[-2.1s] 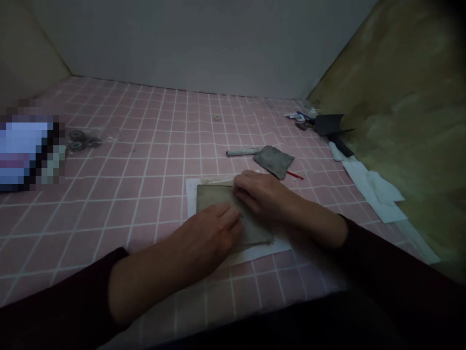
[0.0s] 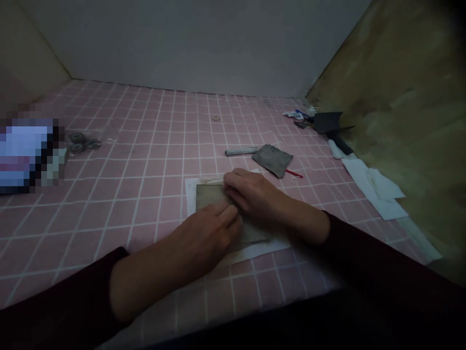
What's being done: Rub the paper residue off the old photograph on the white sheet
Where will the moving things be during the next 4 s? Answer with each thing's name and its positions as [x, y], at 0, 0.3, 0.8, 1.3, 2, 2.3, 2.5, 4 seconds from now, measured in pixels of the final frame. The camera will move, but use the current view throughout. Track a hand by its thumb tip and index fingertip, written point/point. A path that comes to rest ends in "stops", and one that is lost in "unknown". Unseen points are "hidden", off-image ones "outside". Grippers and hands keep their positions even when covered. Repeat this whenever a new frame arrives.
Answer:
right hand: [237, 190]/[237, 197] [236, 190]/[236, 196] [238, 190]/[237, 196] [243, 191]/[243, 195] [239, 189]/[238, 194] [237, 190]/[238, 195] [245, 191]/[247, 195] [242, 191]/[243, 195]

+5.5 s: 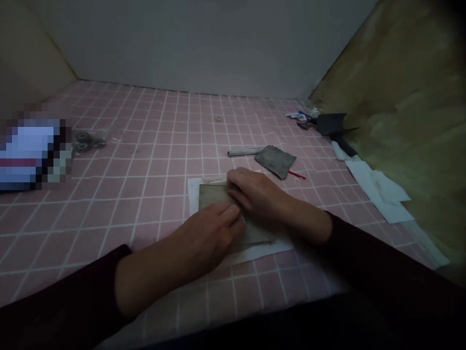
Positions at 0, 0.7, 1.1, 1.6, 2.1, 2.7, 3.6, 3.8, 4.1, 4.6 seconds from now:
small cream-colored ring: hidden [259, 192] [261, 187] [261, 178] [258, 180] [254, 193] hidden hidden hidden [237, 210]
left hand: [237, 231]/[237, 233] [233, 229]/[241, 231] [232, 227]/[239, 230] [230, 226]/[240, 229] [230, 226]/[239, 229] [229, 226]/[236, 232] [247, 227]/[243, 228] [243, 223]/[243, 224] [241, 221]/[235, 225] [241, 219]/[236, 220]
right hand: [239, 190]/[240, 195] [257, 185]/[258, 189] [259, 184]/[259, 186] [261, 177]/[261, 172] [262, 178]/[260, 174] [255, 193]/[255, 188] [248, 229]/[231, 221] [245, 228]/[228, 218] [248, 218]/[240, 220] [247, 215]/[244, 220]

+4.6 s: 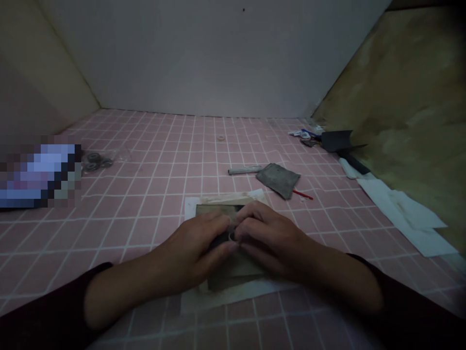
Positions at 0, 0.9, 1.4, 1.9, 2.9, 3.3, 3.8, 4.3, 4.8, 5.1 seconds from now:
left hand: [237, 246]/[233, 247] [240, 247]/[236, 249] [238, 245]/[238, 248] [239, 245]/[238, 250] [238, 244]/[229, 248] [236, 239]/[228, 247] [232, 253]/[238, 254] [231, 264]/[236, 263] stops
right hand: [244, 242]/[240, 247] [243, 242]/[239, 248] [246, 238]/[243, 242] [245, 242]/[244, 244] [244, 239]/[242, 243] [243, 236]/[245, 236] [251, 209]/[249, 210] [246, 215]/[246, 220] stops

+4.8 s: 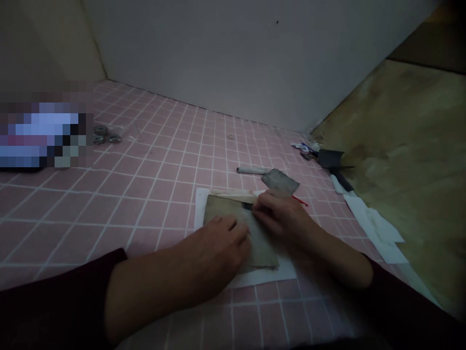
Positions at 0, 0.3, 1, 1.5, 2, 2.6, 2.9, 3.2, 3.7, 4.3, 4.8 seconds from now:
right hand: [253, 210]/[254, 215] [253, 210]/[253, 215] [248, 211]/[249, 216] [251, 210]/[250, 216] [255, 211]/[256, 215] [245, 208]/[246, 215] [245, 209]/[244, 213] [254, 209]/[255, 215] [248, 208]/[247, 212] [248, 207]/[245, 214] [253, 209]/[251, 215]

